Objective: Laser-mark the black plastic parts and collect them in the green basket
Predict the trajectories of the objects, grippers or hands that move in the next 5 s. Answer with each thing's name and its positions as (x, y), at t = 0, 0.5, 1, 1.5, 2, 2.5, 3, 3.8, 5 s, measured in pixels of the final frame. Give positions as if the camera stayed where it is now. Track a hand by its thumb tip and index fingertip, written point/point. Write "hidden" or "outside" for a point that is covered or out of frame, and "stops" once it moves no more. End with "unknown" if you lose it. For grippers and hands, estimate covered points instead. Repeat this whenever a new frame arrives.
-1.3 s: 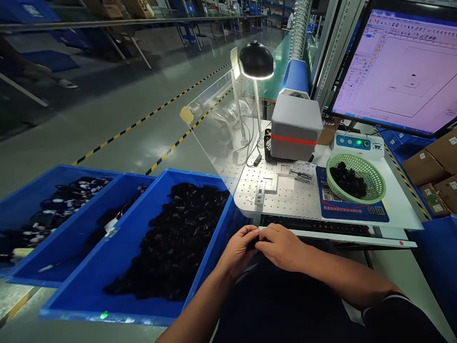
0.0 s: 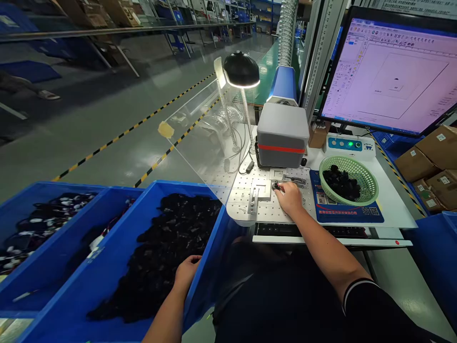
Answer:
right hand: (277, 190)/(278, 187) (275, 188)/(276, 186) (276, 188)/(276, 186) (275, 188)/(277, 187) (275, 188)/(277, 186) (276, 188)/(277, 188) (288, 221)/(286, 218) (287, 249)/(284, 238) (290, 202)/(289, 198)

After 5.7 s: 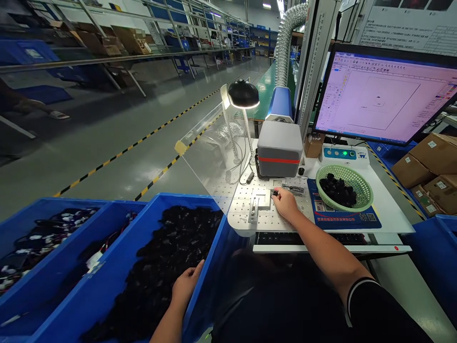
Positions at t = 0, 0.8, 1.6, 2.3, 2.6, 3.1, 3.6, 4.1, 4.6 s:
small black plastic part: (275, 193) (284, 235) hidden hidden hidden hidden hidden hidden hidden
small black plastic part: hidden (216, 260) (255, 253) (277, 196) stops
left hand: (203, 262)/(202, 273) (212, 249)/(219, 250) (252, 248)/(254, 258) (191, 253)/(191, 259) (197, 269)/(194, 276) (203, 273)/(203, 276) stops
right hand: (275, 197)/(273, 191) (276, 235)/(275, 224) (254, 261)/(250, 246) (277, 197)/(276, 198) (274, 196)/(275, 193) (275, 197)/(275, 195) (275, 197)/(275, 194) (276, 197)/(275, 194) (279, 203)/(280, 197)

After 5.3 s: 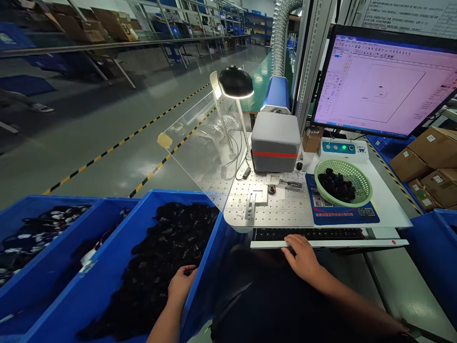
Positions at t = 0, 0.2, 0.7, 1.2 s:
right hand: (285, 248)/(282, 241) (285, 248)/(283, 242) outside (272, 342)/(266, 322)

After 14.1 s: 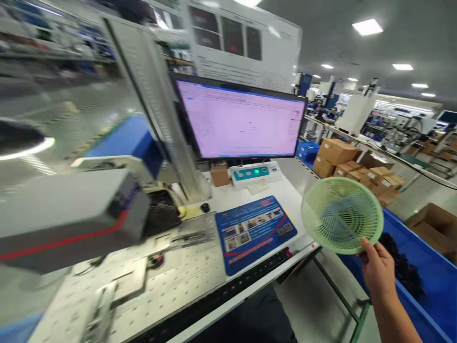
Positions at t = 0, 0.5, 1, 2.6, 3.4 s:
green plastic basket: (341, 215) (256, 217) (250, 219) stops
small black plastic part: (156, 260) (156, 260) (156, 260) outside outside
right hand: (364, 241)/(360, 243) (271, 230)/(273, 239) (206, 283)/(215, 286) outside outside

